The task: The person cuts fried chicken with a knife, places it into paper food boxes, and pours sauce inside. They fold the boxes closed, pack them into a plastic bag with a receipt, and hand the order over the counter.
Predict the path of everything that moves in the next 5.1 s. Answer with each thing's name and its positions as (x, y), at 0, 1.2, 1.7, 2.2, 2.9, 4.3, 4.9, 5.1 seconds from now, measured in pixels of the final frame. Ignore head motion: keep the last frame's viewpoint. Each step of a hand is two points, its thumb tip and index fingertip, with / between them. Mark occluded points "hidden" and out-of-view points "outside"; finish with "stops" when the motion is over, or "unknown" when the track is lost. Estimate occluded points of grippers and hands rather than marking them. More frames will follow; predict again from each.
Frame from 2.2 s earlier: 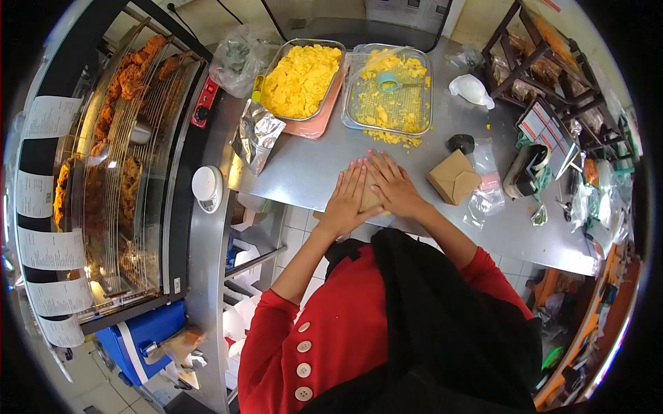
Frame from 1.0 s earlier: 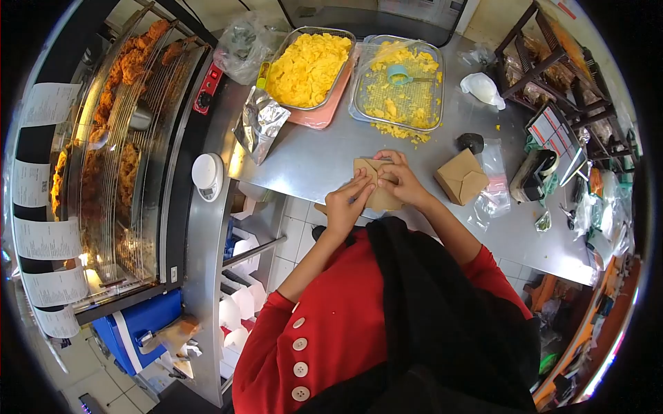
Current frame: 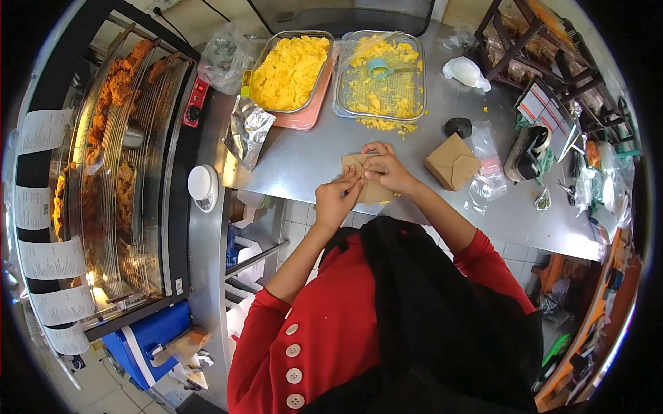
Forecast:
brown paper food box: (367, 177) (363, 182) (365, 180) (361, 179) (361, 181) (358, 183) (353, 181) (348, 183)
left hand: (361, 183)/(358, 173) (357, 188)/(354, 186) (355, 185)/(352, 188) (351, 184)/(347, 183) (350, 185)/(347, 183) (346, 190)/(345, 185) (344, 179)/(330, 169) (319, 174)/(303, 167)
right hand: (366, 176)/(365, 172) (367, 179)/(364, 176) (356, 176)/(360, 174) (358, 182)/(358, 176) (360, 182)/(359, 177) (354, 179)/(358, 177) (350, 200)/(341, 167) (355, 211)/(331, 175)

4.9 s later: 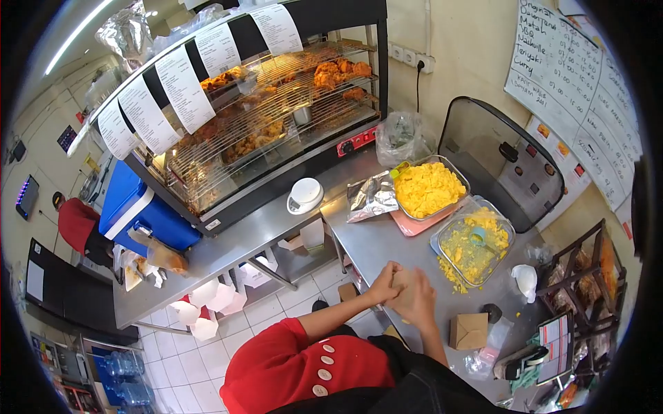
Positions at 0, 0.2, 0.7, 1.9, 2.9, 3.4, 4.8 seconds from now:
brown paper food box: (402, 291) (398, 289) (423, 274) (429, 280) stops
white printed receipt: (219, 50) (219, 50) (218, 44) (408, 260) (411, 308) stops
left hand: (402, 283)/(400, 270) (391, 267)/(386, 253) (222, 30)/(186, 39) (402, 258)/(413, 243) (518, 368)/(525, 358) unknown
right hand: (396, 298)/(412, 274) (390, 308)/(401, 273) (404, 289)/(426, 260) (368, 351)/(372, 352) outside unknown

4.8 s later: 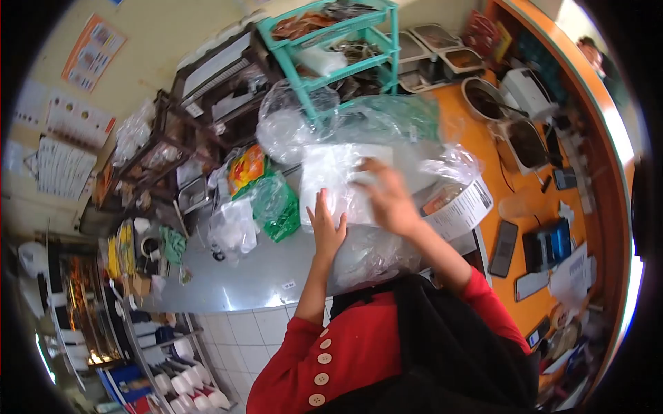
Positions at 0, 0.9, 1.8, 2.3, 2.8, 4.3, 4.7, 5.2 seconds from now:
brown paper food box: (140, 282) (140, 282) (140, 282) (140, 282) (140, 282) (130, 286) (92, 292) (132, 296)
clear plastic bag: (342, 181) (352, 180) (342, 276) (279, 308) (197, 353) (118, 309) (144, 296) (140, 295)
left hand: (347, 215)/(328, 192) (346, 210)/(342, 198) (352, 196)/(348, 177) (248, 355)/(252, 312) (183, 353)/(183, 349) (111, 320)/(107, 320) (130, 304)/(129, 301) (122, 306)/(124, 306)
right hand: (376, 197)/(357, 183) (341, 189)/(342, 180) (331, 260)/(328, 265) (280, 240)/(277, 244) (160, 328)/(166, 328) (132, 293)/(119, 286) (91, 301)/(86, 283) (139, 304)/(127, 289)

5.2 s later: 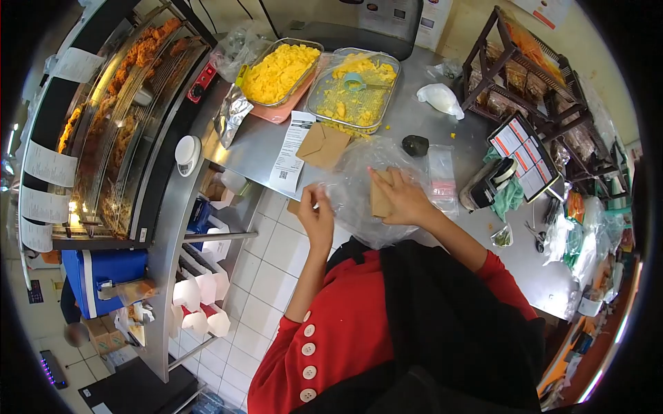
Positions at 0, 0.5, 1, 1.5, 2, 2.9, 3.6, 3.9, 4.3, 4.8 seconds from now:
brown paper food box: (323, 146) (315, 148) (377, 195) (390, 179) (392, 178) (406, 188) (443, 253) (442, 249) (484, 254) (541, 253)
brown paper food box: (385, 194) (375, 193) (375, 193) (375, 193) (375, 193) hidden hidden hidden hidden (561, 251)
white printed receipt: (291, 152) (291, 152) (291, 152) (307, 155) (323, 157) (336, 159) stops
clear plastic bag: (368, 191) (378, 197) (375, 187) (375, 187) (375, 187) (382, 188) (384, 243) (408, 227) (449, 243) (515, 233)
left hand: (324, 191)/(325, 192) (373, 230)/(352, 199) (332, 204)/(312, 173) (305, 175)/(284, 163) (320, 166)/(314, 151) (321, 158)/(316, 148) (410, 265)/(432, 254) (410, 282)/(426, 269) (489, 223)/(479, 231) (563, 219)/(558, 218)
right hand: (387, 218)/(376, 172) (313, 163)/(306, 126) (398, 215)/(361, 171) (392, 209)/(379, 160) (395, 208)/(385, 157) (450, 229)/(443, 191) (342, 234)/(350, 226) (425, 191)/(419, 186) (545, 220)/(560, 192) (568, 253)/(564, 227)

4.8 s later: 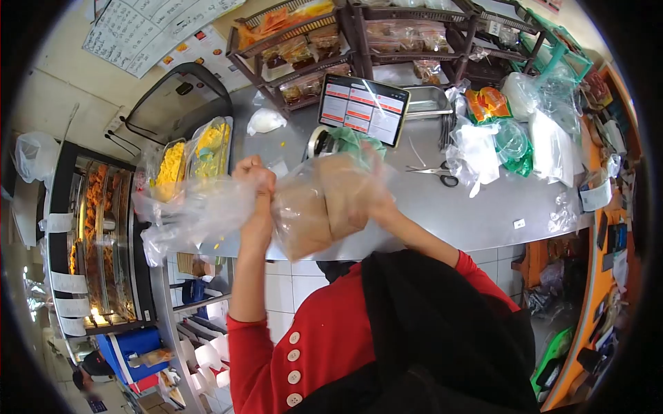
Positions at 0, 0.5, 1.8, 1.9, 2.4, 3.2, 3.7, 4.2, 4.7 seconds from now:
brown paper food box: (301, 215) (309, 233) (333, 227) (330, 223) (332, 221) (326, 224) (322, 223) (318, 223) (315, 225)
clear plastic bag: (295, 207) (297, 245) (323, 238) (323, 236) (323, 234) (327, 251) (311, 246) (308, 250) (312, 252)
thin white zip tie: hidden hidden hidden (407, 87) (383, 193) (313, 253) stops
left hand: (264, 173)/(268, 175) (258, 231)/(265, 235) (301, 253)/(301, 250) (305, 252)/(303, 249) (314, 250)/(308, 248) (306, 256)/(302, 249) (305, 254)/(301, 250) (307, 256)/(303, 252) (318, 265)/(314, 258)
right hand: (356, 188)/(340, 162) (392, 129)/(390, 130) (419, 97)/(418, 94) (422, 92)/(422, 93) (377, 164)/(374, 156) (328, 264)/(328, 264) (313, 252)/(311, 248) stops

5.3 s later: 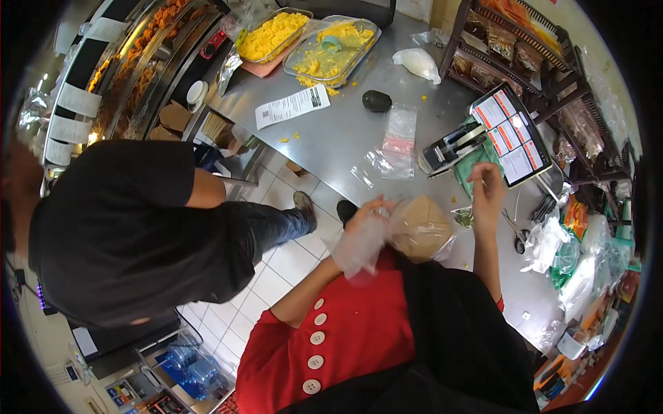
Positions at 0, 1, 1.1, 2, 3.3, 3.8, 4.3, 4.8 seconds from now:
brown paper food box: (422, 226) (315, 119) (315, 119) (315, 119) (333, 121) (338, 119) (344, 114) (323, 99)
white printed receipt: (292, 107) (262, 119) (259, 127) (323, 138) (339, 126) (344, 124) (350, 120) (298, 110)
clear plastic bag: (404, 230) (307, 111) (307, 111) (307, 111) (312, 107) (323, 103) (330, 95) (312, 93)
left hand: (382, 225)/(387, 217) (288, 110)/(279, 99) (286, 110)/(278, 99) (321, 156)/(332, 130) (342, 156)/(313, 125) (326, 146)/(320, 100) (330, 140)/(330, 92) (306, 121)/(323, 109)
right hand: (473, 171)/(475, 168) (428, 168)/(426, 169) (429, 180)/(431, 182) (368, 106)/(364, 107) (454, 155)/(453, 160) (426, 166)/(425, 164) (361, 161)/(379, 139) (340, 106)/(345, 92)

